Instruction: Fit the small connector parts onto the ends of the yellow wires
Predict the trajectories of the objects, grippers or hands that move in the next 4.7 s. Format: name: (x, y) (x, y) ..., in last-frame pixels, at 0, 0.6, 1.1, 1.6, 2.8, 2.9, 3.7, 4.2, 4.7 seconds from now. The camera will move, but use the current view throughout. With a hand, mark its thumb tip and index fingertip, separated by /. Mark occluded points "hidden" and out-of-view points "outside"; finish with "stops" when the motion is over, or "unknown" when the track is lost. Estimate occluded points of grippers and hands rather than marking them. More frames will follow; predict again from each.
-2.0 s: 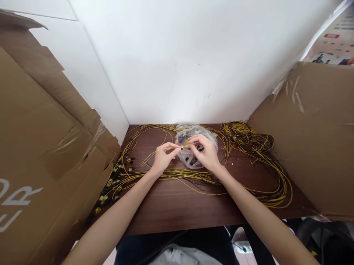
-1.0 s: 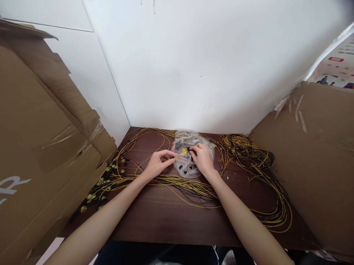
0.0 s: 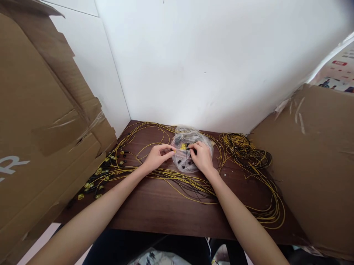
yellow wire with connector: (142, 151) (142, 151) (142, 151) (142, 159) (142, 155) (142, 155) (141, 154) (141, 153) (139, 159)
small black connector: (189, 146) (188, 146) (188, 147) (187, 146) (177, 153) stops
right hand: (192, 149)/(188, 148) (191, 149)/(187, 148) (192, 150)/(188, 149) (191, 148)/(188, 148) (180, 155)/(177, 153) stops

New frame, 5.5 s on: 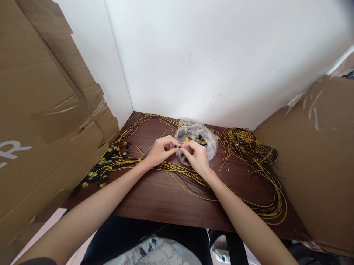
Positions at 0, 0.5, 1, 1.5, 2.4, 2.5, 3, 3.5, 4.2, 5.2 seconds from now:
yellow wire with connector: (142, 150) (142, 150) (142, 151) (142, 151) (142, 152) (142, 152) (142, 152) (143, 152) (142, 153) (217, 140)
small black connector: (180, 146) (179, 147) (179, 146) (180, 147) (180, 148) (180, 148) (179, 148) (179, 148) (176, 149) (151, 137)
left hand: (180, 148)/(180, 148) (180, 148)/(181, 147) (180, 148)/(181, 147) (180, 148)/(180, 147) (179, 149)/(181, 147) (179, 149)/(180, 148) (180, 149)/(179, 148) (182, 152)/(183, 145) (182, 156)/(181, 149) (157, 141)/(154, 136)
right hand: (181, 149)/(180, 149) (181, 148)/(180, 148) (182, 149)/(181, 148) (182, 149)/(181, 148) (182, 150)/(180, 151) (182, 150)/(179, 152) (181, 149)/(180, 151) (183, 147)/(180, 148) (183, 147)/(181, 148) (293, 118)/(280, 139)

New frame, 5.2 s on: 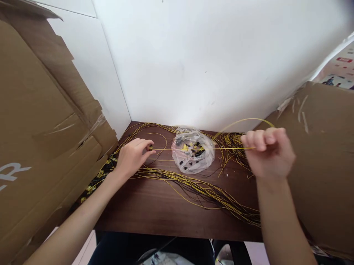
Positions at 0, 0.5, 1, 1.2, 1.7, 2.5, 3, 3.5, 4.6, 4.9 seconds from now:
yellow wire with connector: (213, 149) (225, 180) (220, 188) hidden hidden hidden hidden hidden hidden hidden
small black connector: (149, 147) (124, 165) hidden hidden hidden hidden hidden hidden hidden hidden
left hand: (155, 151)/(153, 146) (127, 169)/(127, 165) (127, 167)/(127, 158) (145, 180)/(150, 160) (145, 170)/(146, 173) (146, 169)/(146, 173) (146, 167)/(145, 171) (148, 169)/(147, 173) (150, 172)/(149, 172) (151, 171)/(150, 171)

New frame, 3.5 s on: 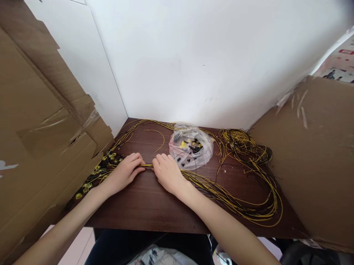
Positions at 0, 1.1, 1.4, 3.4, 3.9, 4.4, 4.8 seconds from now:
yellow and black wire bundle with connectors: (192, 178) (193, 179) (193, 178) (209, 172) (203, 179) (199, 182) (197, 181)
left hand: (145, 166)/(143, 170) (147, 169)/(146, 169) (147, 168)/(147, 168) (144, 167)/(139, 176) (145, 167)/(140, 176) (146, 168)/(140, 177) (146, 168)/(145, 172)

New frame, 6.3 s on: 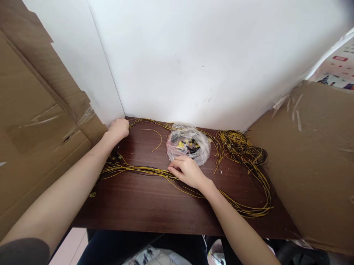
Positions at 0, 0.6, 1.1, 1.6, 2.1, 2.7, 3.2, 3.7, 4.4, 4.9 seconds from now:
left hand: (127, 132)/(125, 127) (133, 126)/(132, 126) (143, 125)/(142, 126) (143, 130)/(143, 127) (144, 143)/(139, 144) (142, 145)/(143, 143) (135, 146)/(139, 145) (132, 146)/(136, 148) (140, 150)/(139, 147) (154, 139)/(153, 141)

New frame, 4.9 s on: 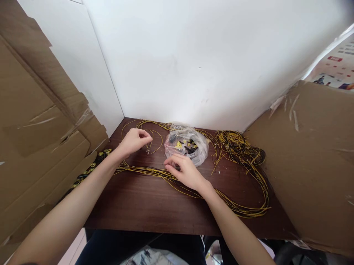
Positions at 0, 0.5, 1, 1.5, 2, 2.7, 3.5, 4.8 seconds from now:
single yellow wire: (150, 141) (157, 147) (157, 143) (163, 141) (198, 140) (169, 145) (193, 138) (170, 145)
left hand: (151, 139)/(151, 142) (161, 142)/(158, 146) (149, 139)/(149, 136) (147, 139)/(151, 137) (147, 140)/(150, 137) (167, 145)/(169, 146) (155, 141)/(158, 144) (167, 146)/(166, 148)
right hand: (167, 166)/(165, 167) (160, 168)/(157, 154) (166, 160)/(162, 155) (186, 154)/(184, 152) (254, 153)/(271, 153) (176, 156)/(174, 149) (258, 140)/(257, 140) (244, 141)/(246, 135)

